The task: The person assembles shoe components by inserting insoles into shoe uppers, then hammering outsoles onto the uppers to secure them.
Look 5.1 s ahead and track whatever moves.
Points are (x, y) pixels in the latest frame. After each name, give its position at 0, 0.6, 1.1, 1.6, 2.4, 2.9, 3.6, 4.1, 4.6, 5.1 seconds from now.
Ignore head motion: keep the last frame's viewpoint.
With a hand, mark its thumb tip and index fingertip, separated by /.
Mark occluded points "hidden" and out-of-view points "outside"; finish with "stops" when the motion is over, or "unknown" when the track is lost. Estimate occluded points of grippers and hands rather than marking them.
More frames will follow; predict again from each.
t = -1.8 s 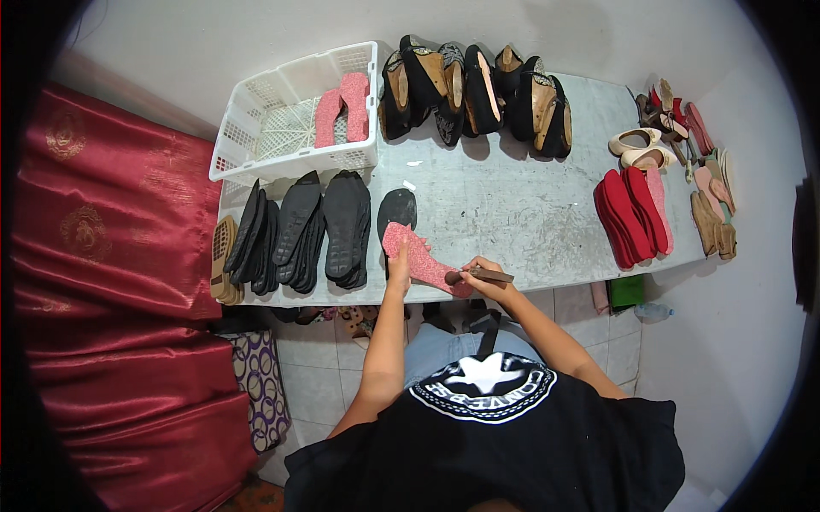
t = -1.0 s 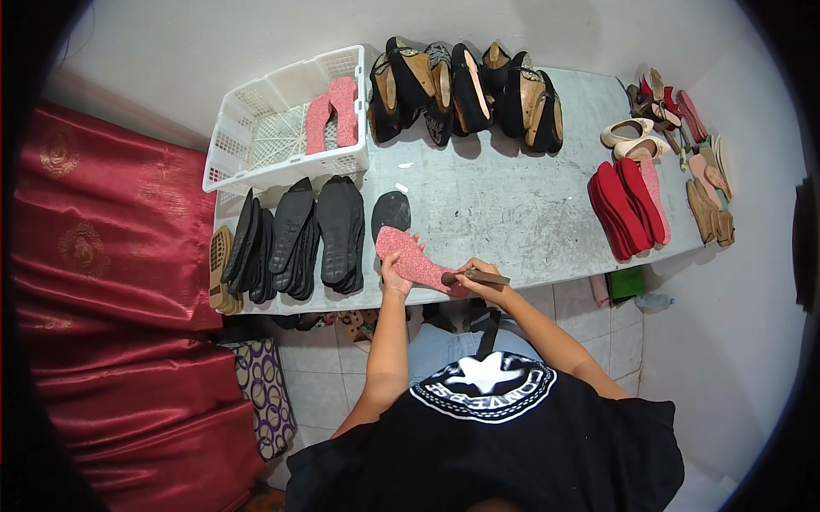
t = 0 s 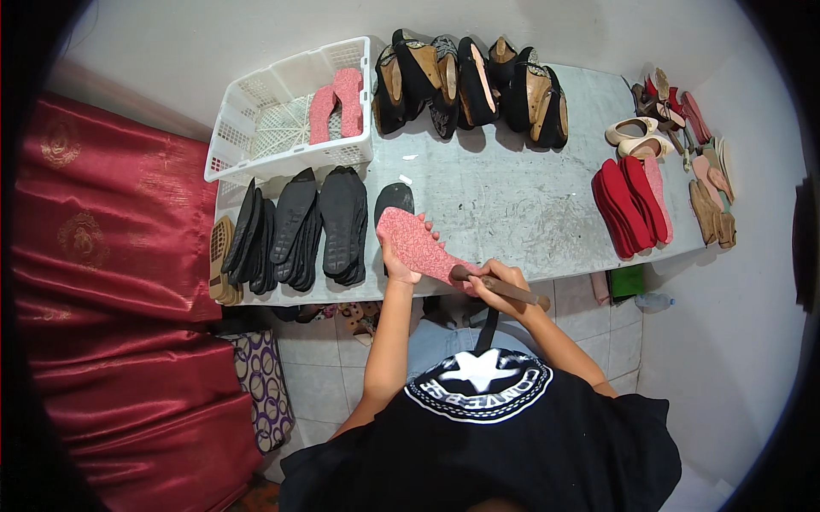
pink patterned shoe sole: (424, 251) (436, 247) (449, 247) (458, 252) (460, 269) (455, 248) (464, 240) (432, 234) (390, 232) (368, 219)
wooden-handled hammer: (505, 289) (499, 302) (497, 295) (500, 281) (517, 281) (525, 300) (554, 284) (549, 274) (500, 210) (496, 218)
left hand: (378, 231)/(423, 216) (368, 236)/(444, 210) (391, 236)/(471, 222) (407, 229)/(476, 226) (403, 233)/(471, 226) (395, 223)/(468, 211) (396, 226)/(468, 202) (353, 231)/(419, 191) (310, 227)/(367, 190) (295, 206)/(348, 176)
right hand: (470, 282)/(478, 278) (462, 300)/(472, 291) (462, 292)/(469, 280) (459, 274)/(467, 259) (482, 273)/(489, 260) (492, 294)/(498, 284) (524, 279)/(529, 269) (517, 275)/(520, 265) (470, 212)/(465, 200) (472, 226)/(460, 212)

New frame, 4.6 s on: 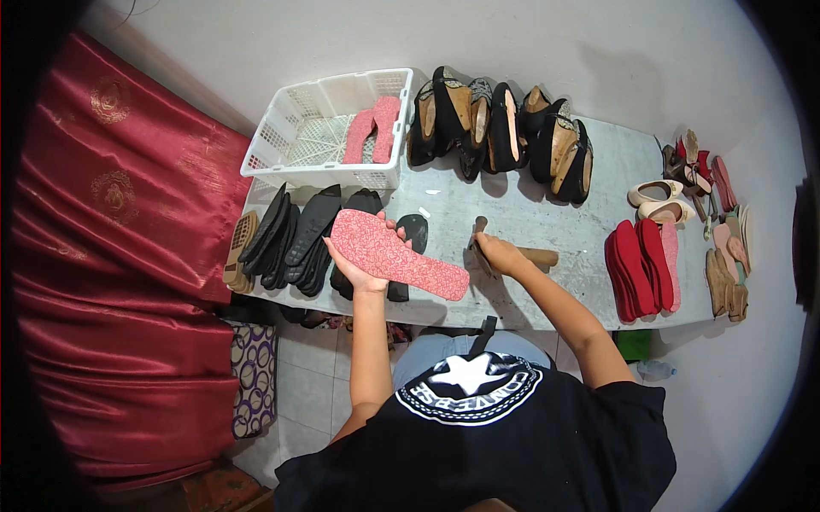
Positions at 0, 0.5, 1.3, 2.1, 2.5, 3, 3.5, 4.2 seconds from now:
pink patterned shoe sole: (396, 257) (380, 242) (350, 200) (349, 179) (356, 185) (359, 189) (365, 192) (363, 168)
left hand: (326, 237)/(383, 215) (317, 216)/(368, 199) (305, 179)/(358, 165) (329, 158)/(331, 152) (337, 157)/(336, 148) (329, 154)/(332, 144) (345, 172)/(334, 162) (351, 171)/(339, 155)
right hand: (481, 253)/(479, 240) (481, 267)/(472, 252) (384, 253)/(384, 210) (371, 230)/(377, 181) (370, 199)/(377, 169) (372, 202)/(378, 172) (374, 201)/(383, 175) (373, 177)/(381, 156)

